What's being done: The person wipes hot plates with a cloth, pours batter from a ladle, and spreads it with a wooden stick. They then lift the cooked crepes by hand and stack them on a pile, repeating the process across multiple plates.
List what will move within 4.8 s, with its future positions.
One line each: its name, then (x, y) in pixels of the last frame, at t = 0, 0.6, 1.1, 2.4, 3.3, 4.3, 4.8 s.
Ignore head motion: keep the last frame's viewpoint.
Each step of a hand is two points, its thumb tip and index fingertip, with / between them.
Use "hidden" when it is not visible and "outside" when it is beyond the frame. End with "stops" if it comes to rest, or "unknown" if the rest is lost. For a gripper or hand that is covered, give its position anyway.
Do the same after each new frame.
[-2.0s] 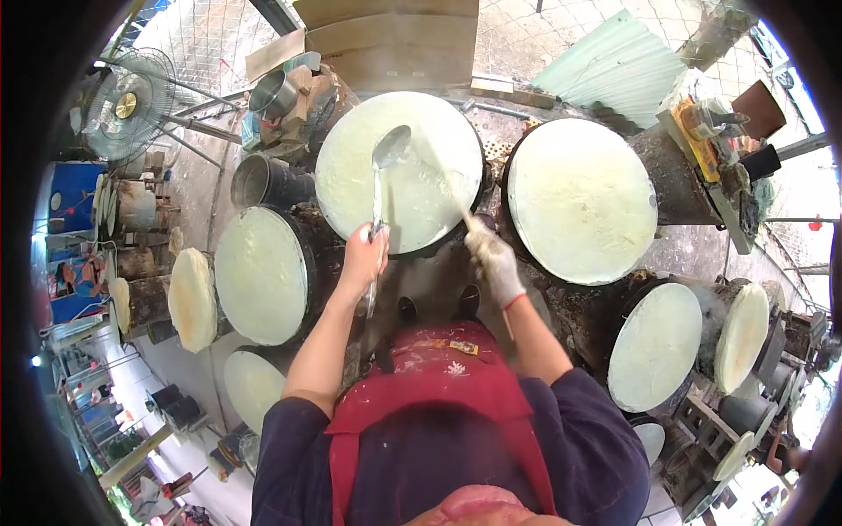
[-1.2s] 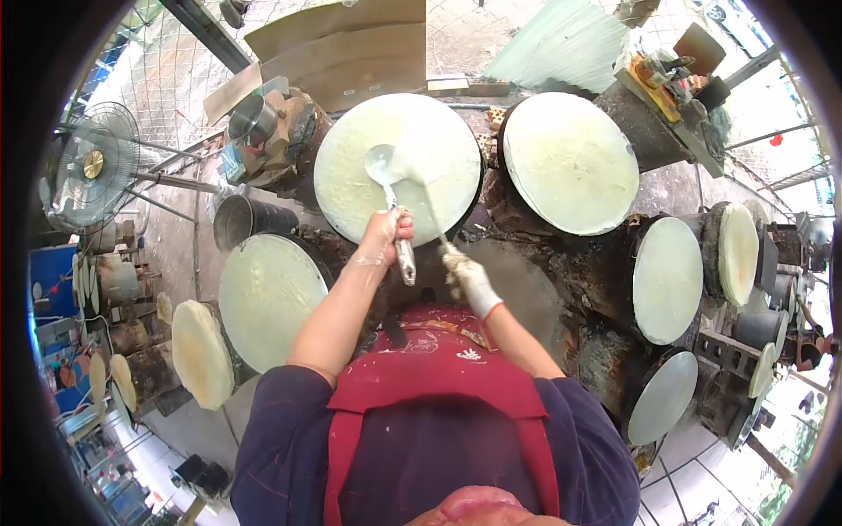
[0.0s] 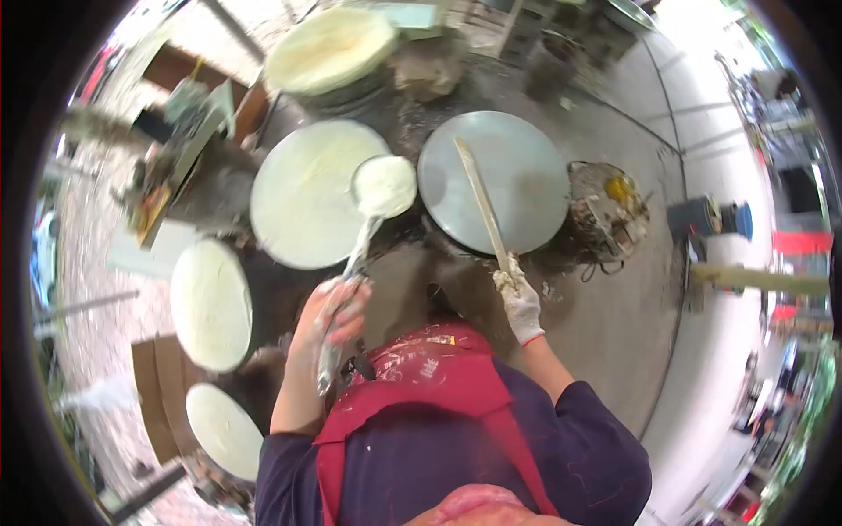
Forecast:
metal ladle: (363, 243) (514, 155) (452, 151) (439, 219) (430, 193) (384, 304) (399, 323)
long wooden stick: (487, 210) (555, 203) (524, 180) (528, 172) (529, 159) (483, 235) (534, 234)
left hand: (349, 284)/(363, 301) (519, 177)/(509, 176) (447, 175)/(446, 179) (459, 247)/(461, 252) (438, 231)/(427, 234) (403, 339)/(405, 337) (426, 354)/(427, 357)
right hand: (502, 285)/(509, 263) (546, 243)/(554, 236) (529, 233)/(527, 225) (563, 194)/(553, 190) (564, 178)/(554, 170) (484, 260)/(481, 263) (533, 259)/(534, 266)

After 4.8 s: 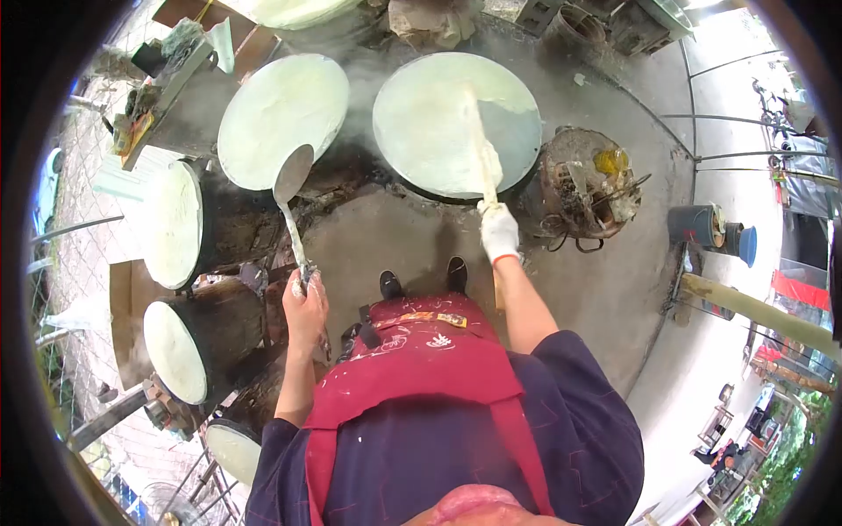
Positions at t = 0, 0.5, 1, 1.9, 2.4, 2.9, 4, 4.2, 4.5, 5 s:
metal ladle: (293, 234) (354, 221) (364, 225) (404, 186) (455, 134) (420, 178) (193, 409) (192, 412) (191, 413) (213, 440)
long wooden stick: (485, 178) (522, 155) (516, 93) (518, 159) (506, 200) (483, 181) (207, 177) (185, 170) (160, 162) (120, 211)
thin round crepe: (172, 224) (172, 224) (172, 224) (172, 224) (172, 224) (172, 224) (172, 224) (172, 224) (181, 216) (152, 240)
left hand: (317, 274)/(317, 278) (383, 263)/(385, 269) (398, 267)/(398, 271) (425, 225)/(426, 233) (456, 146)/(458, 147) (436, 200)/(446, 192) (204, 421)/(204, 413) (205, 425)/(201, 414) (203, 427)/(195, 414) (228, 450)/(214, 438)
right hand: (480, 204)/(483, 214) (528, 190)/(527, 200) (542, 127)/(549, 117) (542, 199)/(534, 188) (520, 226)/(514, 217) (506, 203)/(495, 197) (235, 186)/(241, 167) (203, 175)/(206, 166) (186, 163)/(181, 140) (126, 216)/(119, 211)

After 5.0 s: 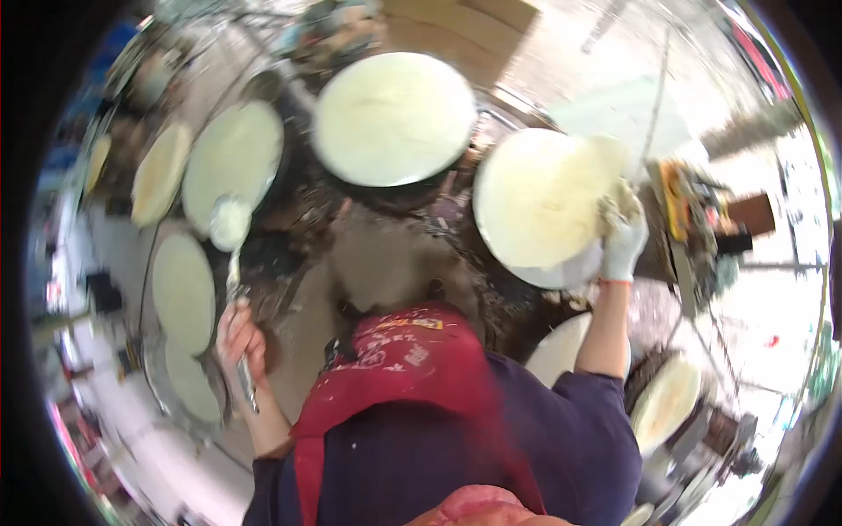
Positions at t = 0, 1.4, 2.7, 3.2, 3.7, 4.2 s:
metal ladle: (234, 279) (169, 409) (206, 377) (200, 424) (136, 436) (153, 389)
long wooden stick: (620, 191) (107, 216) (191, 352) (227, 412) (168, 379) (234, 345)
thin round crepe: (546, 197) (132, 177) (163, 179) stops
left hand: (224, 309)/(238, 303) (176, 421)/(174, 412) (208, 385)/(212, 389) (202, 428)/(203, 429) (141, 443)/(143, 438) (152, 399)/(161, 407)
right hand: (607, 199)/(619, 184) (115, 194)/(109, 192) (202, 381)/(202, 365) (250, 434)/(253, 424) (208, 420)/(205, 402) (256, 402)/(266, 385)

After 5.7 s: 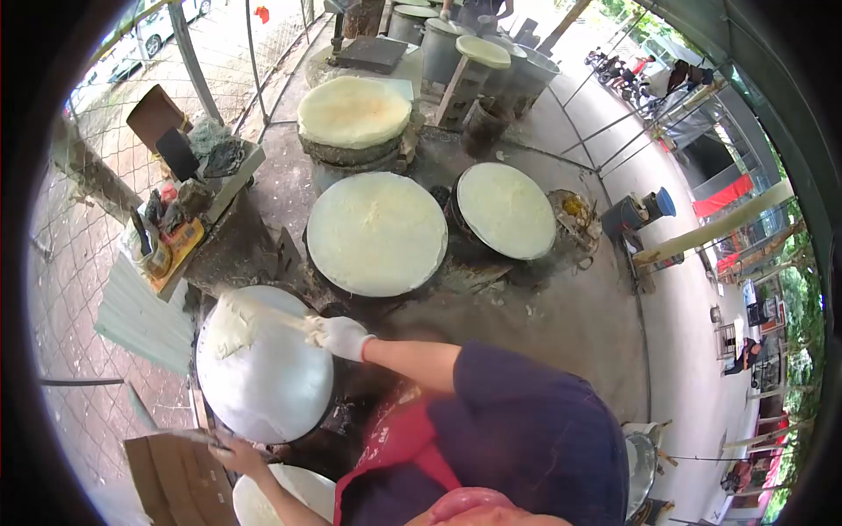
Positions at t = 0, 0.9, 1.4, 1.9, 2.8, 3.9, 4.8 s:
metal ladle: (178, 433) (257, 482) (258, 477) (271, 479) (257, 457) outside (309, 478)
long wooden stick: (279, 317) (250, 333) (240, 369) (236, 354) (234, 358) (310, 389) (289, 361)
left hand: (218, 432)/(218, 433) (285, 477)/(293, 480) (281, 470)/(289, 473) (293, 472)/(300, 473) (283, 462)/(285, 470) outside (339, 468)/(347, 468)
right hand: (308, 345)/(312, 346) (293, 324)/(283, 323) (273, 344)/(267, 346) (260, 324)/(255, 326) (253, 322)/(252, 323) (325, 406)/(330, 406) (329, 341)/(326, 334)

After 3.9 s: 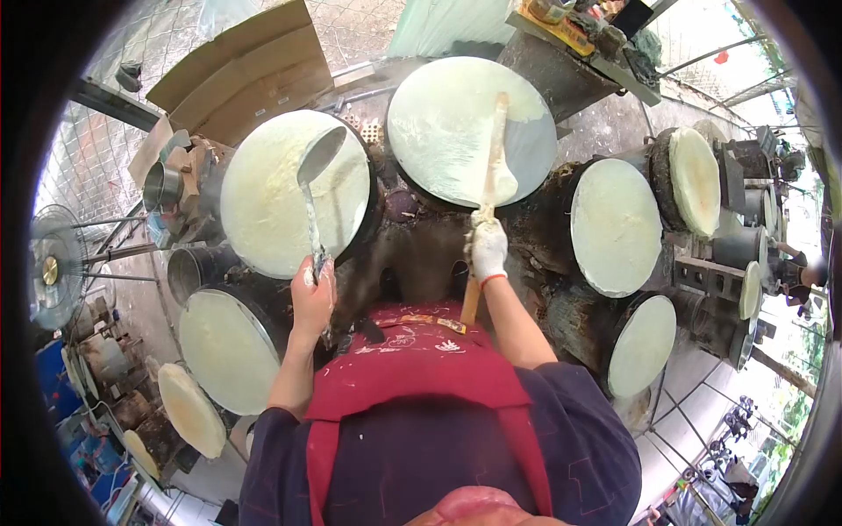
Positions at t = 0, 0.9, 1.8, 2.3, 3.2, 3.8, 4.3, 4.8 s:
metal ladle: (312, 217) (424, 211) (469, 174) (511, 124) (492, 168) (292, 468) (308, 524) outside
long wooden stick: (488, 197) (508, 170) (550, 161) (551, 195) (508, 171) (322, 324) (233, 309) (195, 314)
thin round crepe: (228, 351) (228, 351) (228, 351) (228, 351) (228, 351) (228, 351) (228, 351) (220, 393)
left hand: (330, 261)/(332, 268) (445, 247)/(448, 258) (482, 203)/(479, 214) (516, 132)/(511, 139) (471, 185)/(496, 196) (303, 474)/(317, 470) outside/(321, 525) outside
right hand: (474, 216)/(471, 222) (539, 211)/(539, 206) (570, 208)/(561, 202) (556, 227)/(547, 220) (548, 213)/(540, 199) (384, 331)/(374, 308) (265, 314)/(265, 299) (211, 334)/(205, 319)

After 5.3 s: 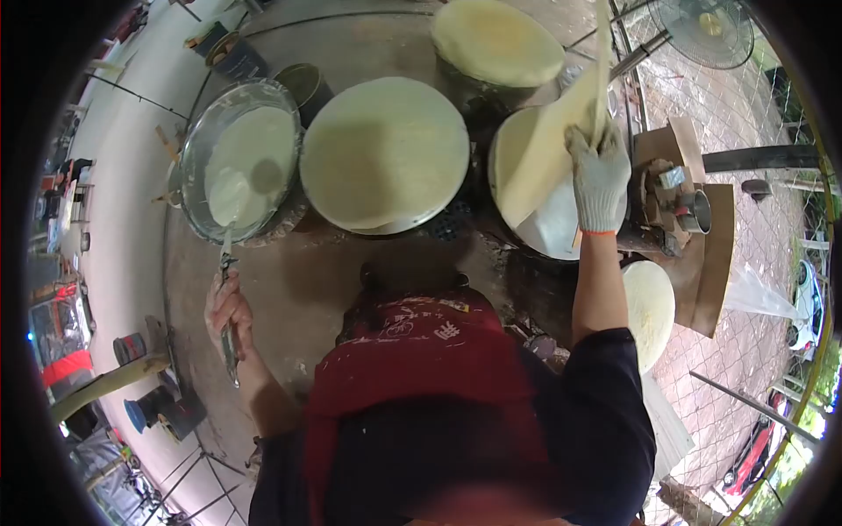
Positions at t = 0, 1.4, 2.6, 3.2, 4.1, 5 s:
metal ladle: (226, 256) (177, 189) (187, 170) (187, 178) (235, 227) (113, 162)
long wooden stick: (600, 112) (466, 127) outside (435, 46) (274, 248) (233, 193)
thin round crepe: (549, 151) (459, 30) (459, 30) hidden hidden hidden
thin round crepe: (384, 154) (382, 156) (481, 3) (477, 29) (478, 39) (478, 39)
left hand: (215, 282)/(229, 271) (164, 218)/(173, 206) (176, 196)/(186, 187) (177, 201)/(186, 200) (233, 232)/(233, 246) (111, 159)/(117, 157)
right hand: (575, 130)/(589, 116) (443, 150)/(464, 143) outside (448, 56)/(452, 42) (273, 304)/(288, 291) (230, 280)/(245, 262)

